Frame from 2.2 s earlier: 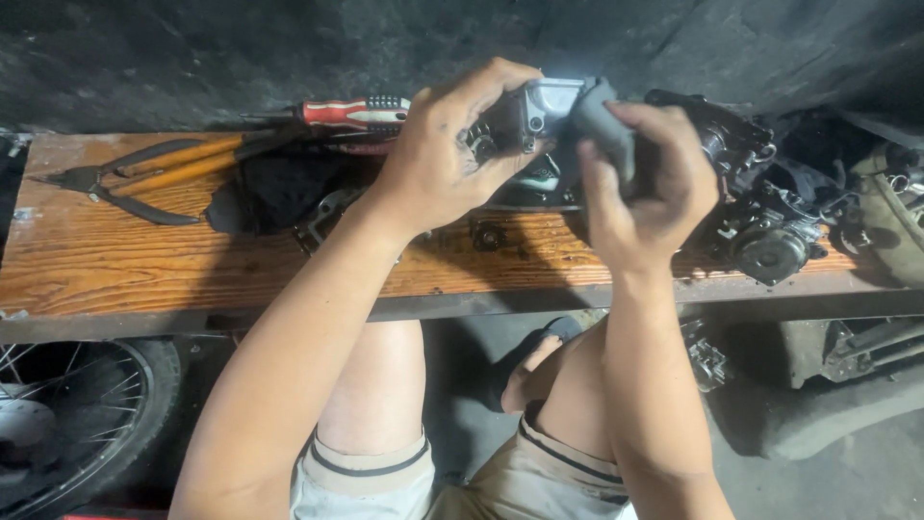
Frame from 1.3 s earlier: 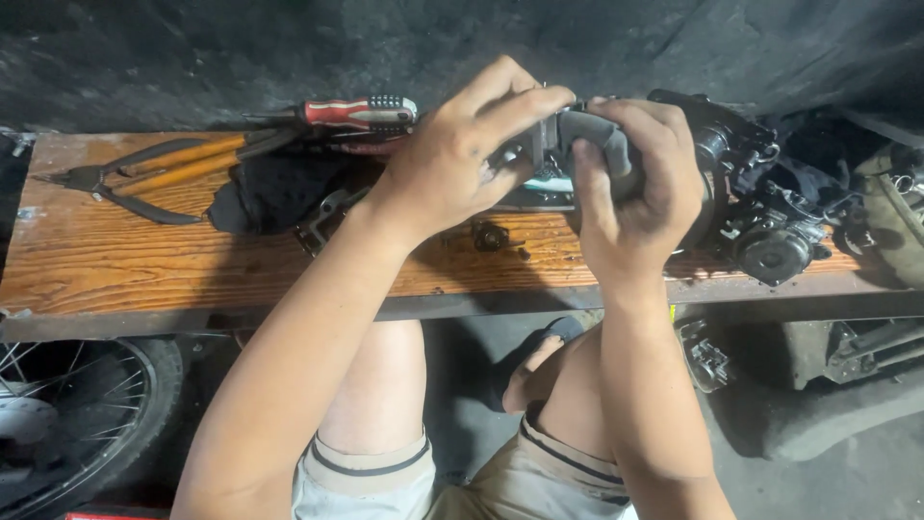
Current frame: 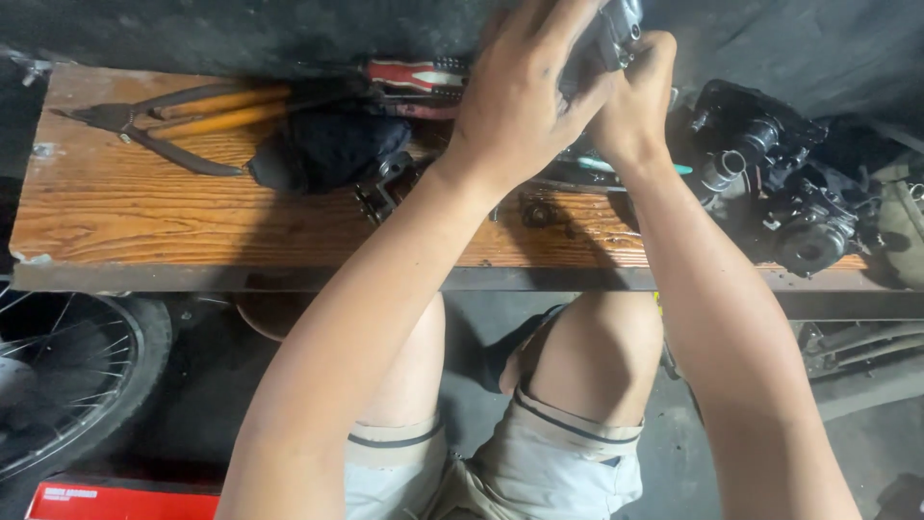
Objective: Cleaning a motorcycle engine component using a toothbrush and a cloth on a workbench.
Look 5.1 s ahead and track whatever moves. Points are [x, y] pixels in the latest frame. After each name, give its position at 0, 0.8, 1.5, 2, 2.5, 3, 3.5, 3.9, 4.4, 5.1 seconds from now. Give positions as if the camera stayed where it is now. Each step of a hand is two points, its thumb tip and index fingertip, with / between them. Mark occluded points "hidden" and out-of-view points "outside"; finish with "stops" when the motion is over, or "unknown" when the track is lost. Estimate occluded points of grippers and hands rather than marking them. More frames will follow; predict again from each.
silver carburetor float bowl: [614, 35] [610, 42] [627, 75] [641, 88] [637, 76] [640, 80] [637, 101] [657, 79] [644, 72] [643, 109]
gray cleaning cloth: hidden [687, 68] [670, 138] [716, 119] [657, 158] [645, 160] [705, 102] [709, 96] [687, 116] [712, 113]
left hand: [604, 70]/outside [610, 81]/[630, 3] [598, 104]/[647, 47] [612, 111]/[651, 63] [592, 91]/[647, 45] [582, 82]/[651, 50] [605, 129]/[674, 52] [657, 139]/[679, 4] [635, 128]/outside [599, 146]/[707, 58]
right hand: [592, 55]/[630, 77] [711, 61]/outside [646, 99]/[672, 79] [733, 82]/[764, 66] [660, 122]/[675, 108] [653, 127]/[680, 109] [712, 95]/[741, 78] [706, 99]/[734, 88] [691, 117]/[728, 102] [701, 117]/[722, 67]

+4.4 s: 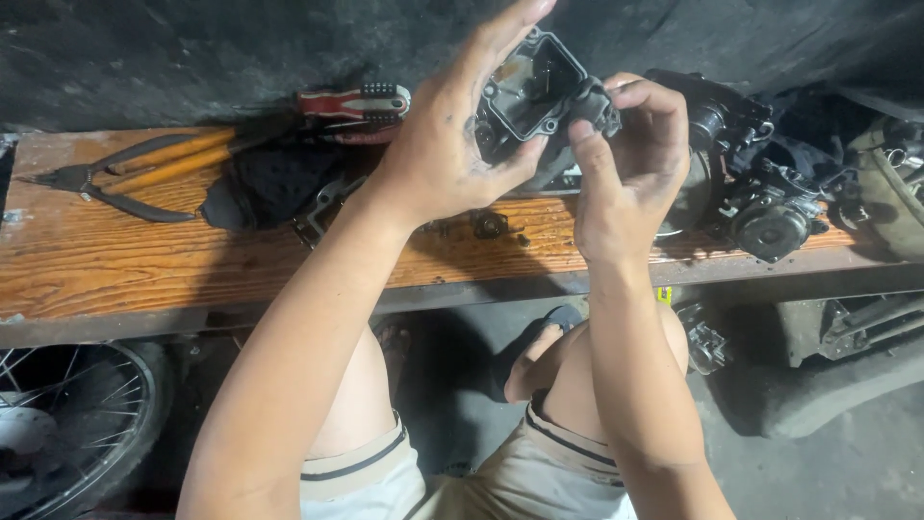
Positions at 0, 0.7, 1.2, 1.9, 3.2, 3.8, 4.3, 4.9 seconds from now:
silver carburetor float bowl: [533, 84] [547, 118] [543, 120] [545, 103] [544, 108] [544, 107] [543, 103] [547, 100]
gray cleaning cloth: [580, 123] [599, 118] [586, 129] [598, 132] [583, 170] [623, 144] [581, 150] [589, 156]
left hand: [545, 137]/[539, 5] [523, 156]/[584, 64] [562, 177]/[571, 71] [546, 160]/[562, 43] [534, 141]/[565, 54] [546, 142]/[571, 60] [551, 140]/[574, 80] [550, 154]/[556, 29]
right hand: [583, 123]/[618, 104] [587, 123]/[602, 70] [565, 129]/[600, 95] [584, 129]/[594, 118] [563, 156]/[554, 145] [597, 116]/[604, 111] [572, 133]/[577, 120] [578, 134]/[578, 125]

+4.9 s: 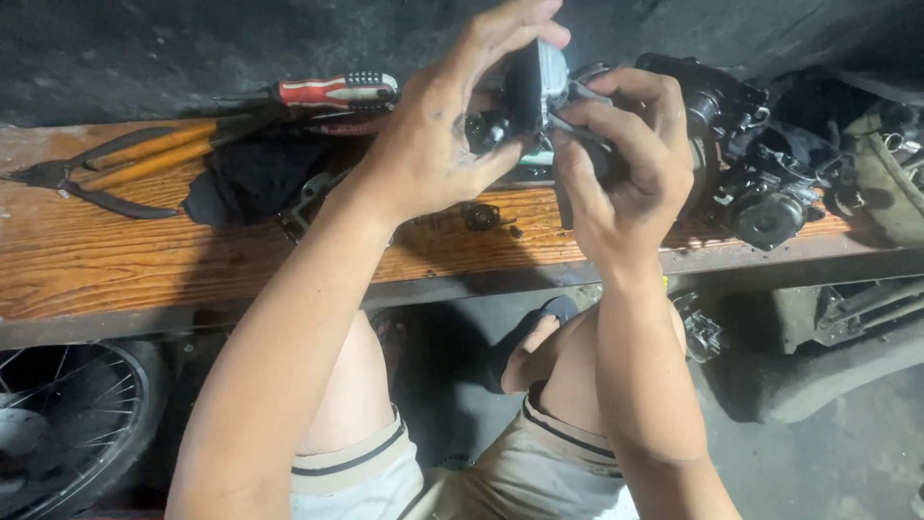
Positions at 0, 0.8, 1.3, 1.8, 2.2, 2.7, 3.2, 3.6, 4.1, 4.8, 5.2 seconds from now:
silver carburetor float bowl: [537, 87] [536, 97] [545, 111] [550, 117] [554, 109] [548, 123] [549, 85] [560, 96] [571, 85] [561, 73] [534, 97]
gray cleaning cloth: [580, 144] [581, 161] [589, 175] [592, 177] [606, 158] [591, 97] [571, 164] [591, 139] [582, 142] [578, 158] [582, 88]
left hand: [542, 143]/[544, 10] [538, 139]/[556, 33] [541, 154]/[569, 52] [542, 150]/[569, 75] [545, 128]/[574, 60] [542, 155]/[573, 43] [556, 139]/[547, 21] [561, 159]/[563, 30] [559, 139]/[552, 14] [553, 143]/[542, 18] [538, 136]/[549, 35]
right hand: [570, 122]/[569, 113] [558, 119]/[567, 121] [557, 133]/[566, 147] [568, 135]/[573, 145] [604, 112]/[611, 117] [576, 104]/[588, 91] [572, 137]/[581, 133] [576, 121]/[594, 110] [600, 101]/[604, 85] [604, 127]/[599, 117] [585, 114]/[575, 88]

